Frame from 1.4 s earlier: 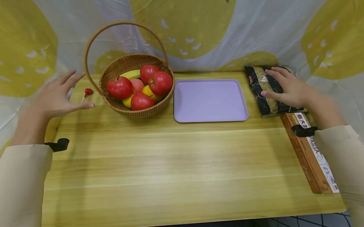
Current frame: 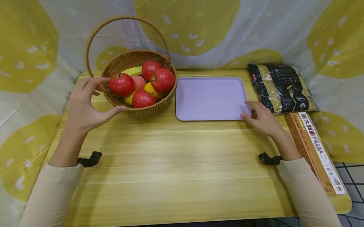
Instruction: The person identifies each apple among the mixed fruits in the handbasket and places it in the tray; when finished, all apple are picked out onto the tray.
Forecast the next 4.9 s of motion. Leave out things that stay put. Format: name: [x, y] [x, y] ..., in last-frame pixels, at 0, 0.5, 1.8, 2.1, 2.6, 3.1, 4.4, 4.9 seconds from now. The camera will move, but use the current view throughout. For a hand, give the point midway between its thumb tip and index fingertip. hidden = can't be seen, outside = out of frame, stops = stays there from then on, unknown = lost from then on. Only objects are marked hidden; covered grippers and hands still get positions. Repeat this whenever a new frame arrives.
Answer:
red apple: [163, 80] [163, 80] [163, 80] [163, 80] [164, 78] [161, 77] [203, 79] [200, 83]
left hand: [112, 95] [137, 87] [159, 77] [159, 78] [161, 76] [161, 74] [203, 77] [199, 81]

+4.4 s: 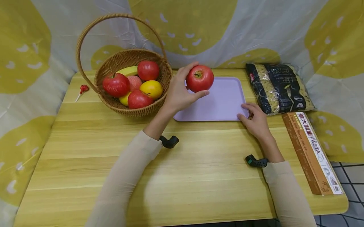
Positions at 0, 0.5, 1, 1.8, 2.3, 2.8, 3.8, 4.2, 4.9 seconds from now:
left hand: [200, 77] [196, 80] [193, 79] [189, 80] [189, 87] [194, 95] [130, 73] [119, 71] [118, 75]

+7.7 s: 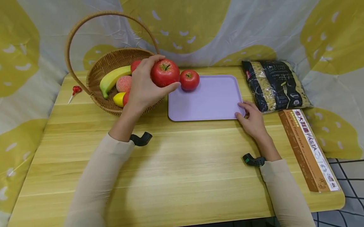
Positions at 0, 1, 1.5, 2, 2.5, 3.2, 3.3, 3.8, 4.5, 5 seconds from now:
red apple: [165, 73] [212, 78] [219, 79] [217, 81] stops
left hand: [168, 69] [213, 75] [217, 76] [215, 78] [213, 78] [201, 81] [195, 82] [144, 78] [127, 91] [130, 91]

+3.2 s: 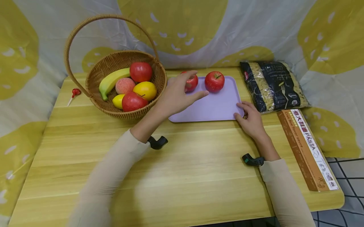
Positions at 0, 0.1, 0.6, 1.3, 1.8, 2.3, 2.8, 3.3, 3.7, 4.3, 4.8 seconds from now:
red apple: [134, 102] [134, 102] [134, 102] [134, 102] [134, 102] [134, 102] [137, 99] [138, 98] [132, 91] [142, 85] [166, 85]
left hand: [199, 82] [193, 83] [142, 80] [126, 92] [129, 92] [133, 95] [139, 98] [139, 98] [133, 89] [140, 81] [167, 82]

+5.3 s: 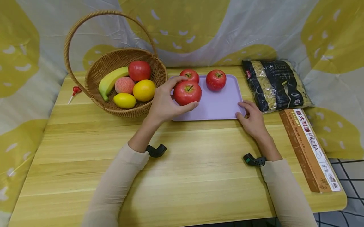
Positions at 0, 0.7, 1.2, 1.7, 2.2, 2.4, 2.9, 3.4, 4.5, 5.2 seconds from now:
left hand: [189, 90] [189, 96] [189, 96] [184, 98] [179, 98] [172, 94] [153, 92] [137, 68] stops

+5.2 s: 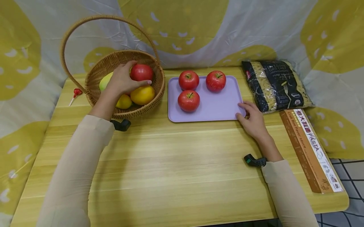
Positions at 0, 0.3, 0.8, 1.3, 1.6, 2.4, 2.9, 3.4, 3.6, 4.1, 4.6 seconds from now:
red apple: [142, 73] [142, 73] [144, 74] [141, 72] [137, 69] [149, 74] [183, 81] [203, 92] [208, 96] [218, 101] [219, 100]
left hand: [139, 69] [140, 68] [141, 70] [139, 72] [135, 67] [151, 73] [184, 81] [205, 91] [211, 95] [218, 100] [218, 99]

